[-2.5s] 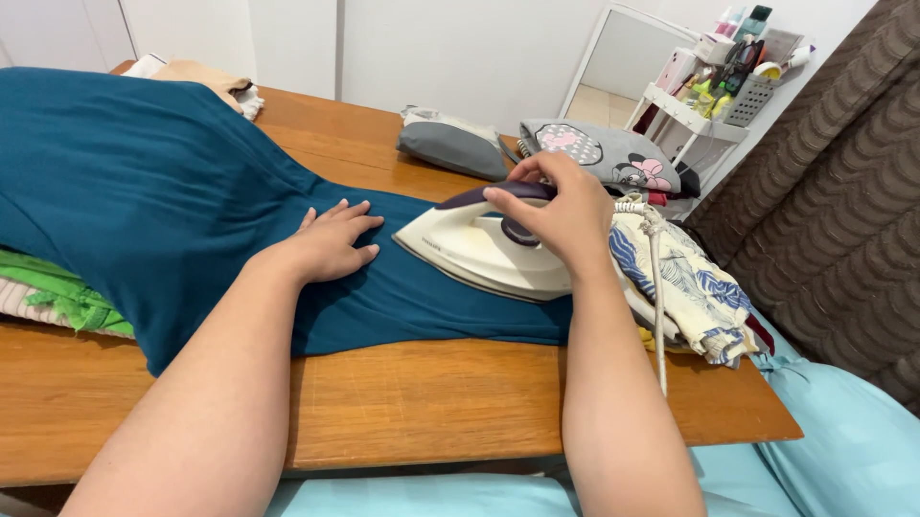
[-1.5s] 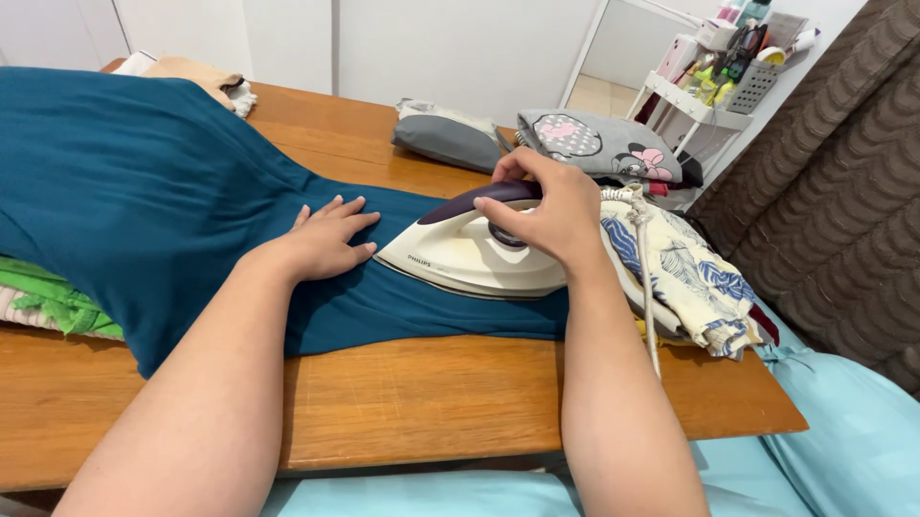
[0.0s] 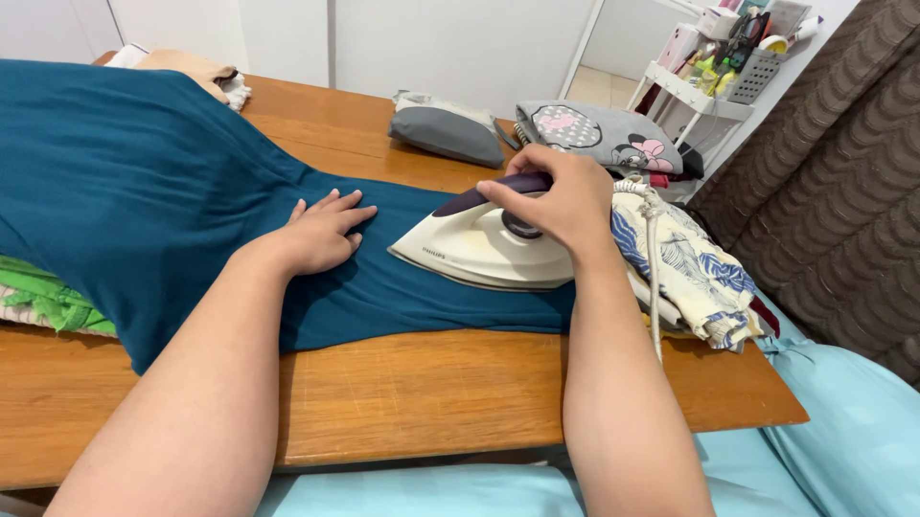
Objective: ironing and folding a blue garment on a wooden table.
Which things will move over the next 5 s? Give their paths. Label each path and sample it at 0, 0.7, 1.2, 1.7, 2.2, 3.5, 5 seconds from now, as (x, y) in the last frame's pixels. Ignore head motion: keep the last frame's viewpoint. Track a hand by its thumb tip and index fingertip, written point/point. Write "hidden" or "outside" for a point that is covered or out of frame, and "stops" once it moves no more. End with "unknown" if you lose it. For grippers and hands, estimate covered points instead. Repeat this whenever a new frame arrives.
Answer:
white and purple iron: (492, 238) (484, 223) (483, 231) (481, 232) (497, 207) (497, 217) (492, 225)
right hand: (484, 189)/(514, 180) (476, 175)/(497, 156) (472, 180)/(495, 166) (477, 188)/(494, 170) (487, 148)/(508, 139) (551, 127)/(521, 152) (469, 184)/(505, 166)

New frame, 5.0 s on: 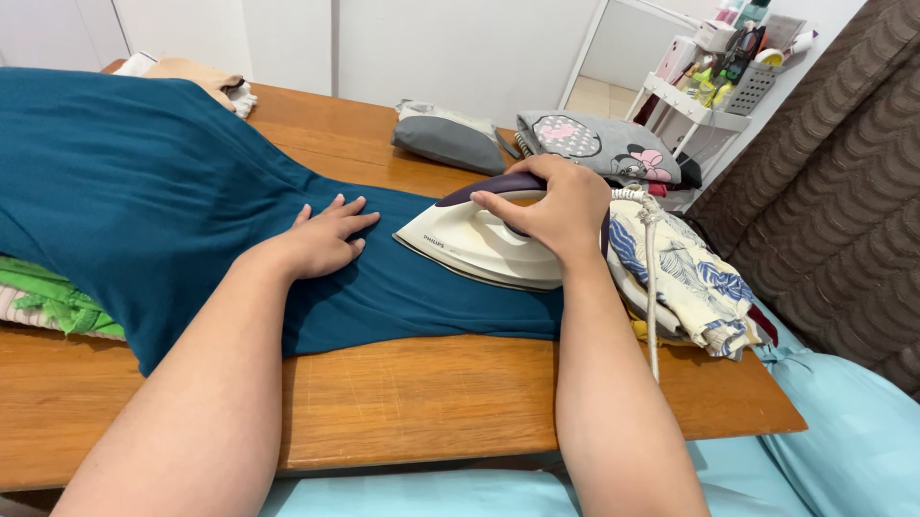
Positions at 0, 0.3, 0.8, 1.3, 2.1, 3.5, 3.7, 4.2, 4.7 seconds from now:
white and purple iron: (496, 237) (488, 244) (486, 231) (474, 240) (514, 224) (551, 250) (596, 247) (645, 230) (632, 239)
right hand: (475, 197)/(509, 179) (475, 205)/(504, 185) (462, 185)/(501, 177) (468, 199)/(483, 177) (522, 169)/(519, 147) (531, 195)/(539, 176) (569, 197)/(579, 180) (620, 188)/(629, 170) (511, 259)/(543, 219)

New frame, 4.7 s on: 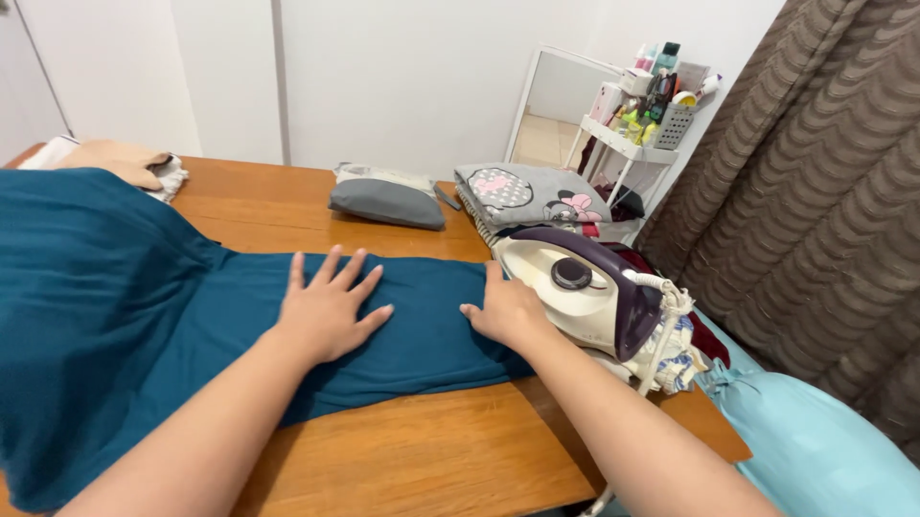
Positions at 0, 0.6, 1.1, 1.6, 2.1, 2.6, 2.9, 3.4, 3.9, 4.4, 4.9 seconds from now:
teal blue garment: (194, 323) (187, 321) (193, 315) (166, 310) (143, 307) (117, 308) (127, 312) (207, 303) stops
left hand: (388, 311)/(375, 267) (358, 325)/(351, 282) (357, 335)/(342, 285) (344, 289)/(329, 287) (301, 309)/(315, 279) (204, 331)/(223, 272) (322, 342)/(327, 302) (391, 346)/(377, 299) (375, 358)/(358, 291) (341, 302)/(325, 256) (369, 351)/(343, 282)
right hand: (465, 309)/(494, 265) (512, 309)/(488, 286) (520, 246)/(487, 215) (426, 248)/(400, 204) (355, 290)/(372, 215) (328, 332)/(360, 264) (349, 329)/(348, 276) (473, 313)/(461, 268) (371, 318)/(390, 274) (344, 332)/(369, 267) (483, 249)/(497, 216)

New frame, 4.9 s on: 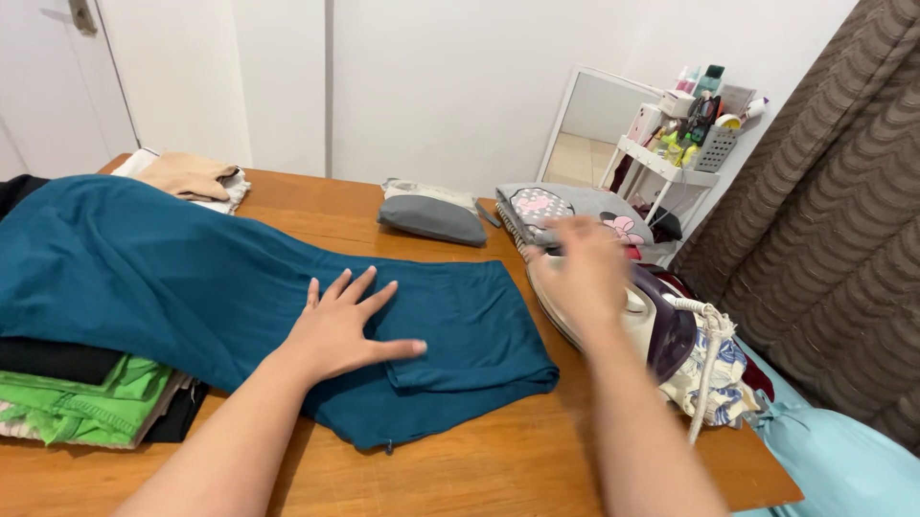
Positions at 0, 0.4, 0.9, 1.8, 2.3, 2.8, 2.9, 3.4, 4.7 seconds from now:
white and purple iron: (625, 316) (609, 310) (497, 335) (456, 309) (458, 304) (512, 346) (519, 341) (492, 300) (458, 324)
left hand: (413, 354)/(388, 287) (408, 381)/(389, 293) (405, 384)/(369, 284) (393, 392)/(354, 282) (389, 391)/(353, 282) (397, 370)/(356, 264) (410, 360)/(374, 257) (413, 389)/(399, 295) (394, 399)/(353, 283)
right hand: (527, 262)/(541, 230) (605, 260)/(592, 241) (506, 275)/(495, 251) (440, 267)/(491, 280) (453, 247)/(490, 279) (516, 287)/(489, 284) (516, 277)/(491, 272) (512, 242)/(497, 227) (441, 281)/(487, 287)

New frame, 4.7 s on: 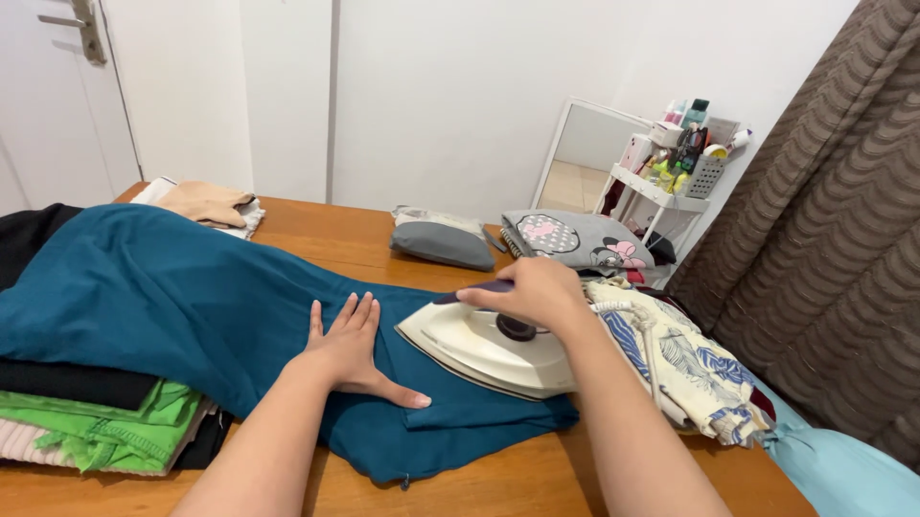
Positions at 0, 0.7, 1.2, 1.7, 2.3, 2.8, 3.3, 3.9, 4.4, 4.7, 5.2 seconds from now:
white and purple iron: (493, 343) (492, 358) (504, 360) (535, 368) (519, 373) (510, 342) (524, 373) (587, 351) (645, 349) (629, 349) (629, 349)
teal blue garment: (270, 322) (270, 322) (270, 322) (270, 322) (270, 322) (270, 322) (270, 322) (270, 322) (270, 322) (277, 326) (291, 327)
left hand: (414, 418)/(369, 304) (377, 307)/(362, 274) (379, 288)/(392, 301) (404, 307)/(387, 280) (410, 340)/(392, 286) (417, 354)/(382, 288) (420, 366)/(385, 296) (422, 365)/(393, 307) stops
right hand: (460, 302)/(502, 308) (468, 292)/(503, 318) (478, 305)/(533, 324) (517, 306)/(489, 301) (508, 286)/(493, 282) (496, 263)/(487, 256) (505, 296)/(497, 284) (575, 284)/(570, 273) (559, 325)/(548, 295) (516, 344)/(528, 317) (547, 324)/(528, 280)

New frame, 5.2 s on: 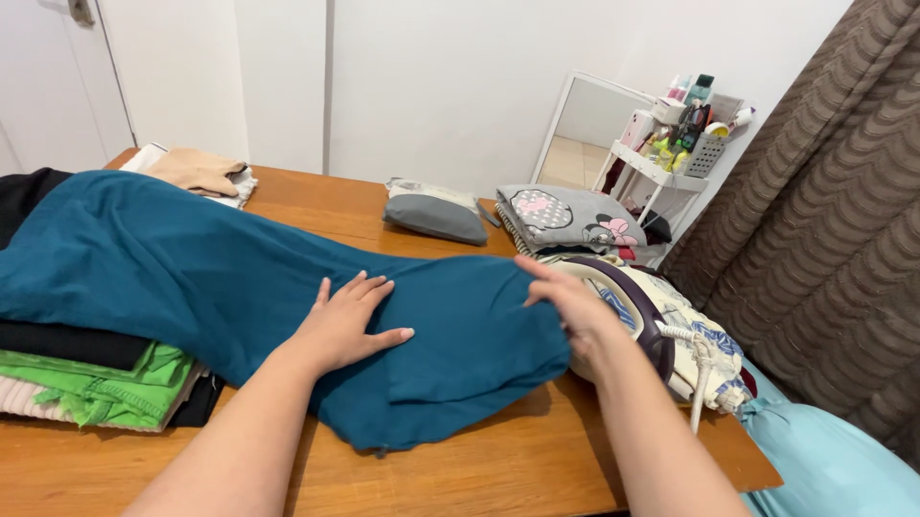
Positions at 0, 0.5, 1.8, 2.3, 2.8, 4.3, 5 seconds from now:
teal blue garment: (280, 299) (456, 332) (397, 331) (371, 321) (381, 318) (396, 315) (396, 315)
left hand: (409, 338)/(386, 282) (459, 370)/(449, 320) (382, 314)/(405, 265) (406, 310)/(407, 274) (436, 335)/(410, 280) (379, 301)/(378, 268) (418, 329)/(403, 273)
right hand: (531, 301)/(515, 258) (609, 247)/(600, 220) (485, 270)/(488, 266) (430, 290)/(438, 257) (448, 289)/(483, 260) (470, 289)/(487, 265) (430, 324)/(436, 275)

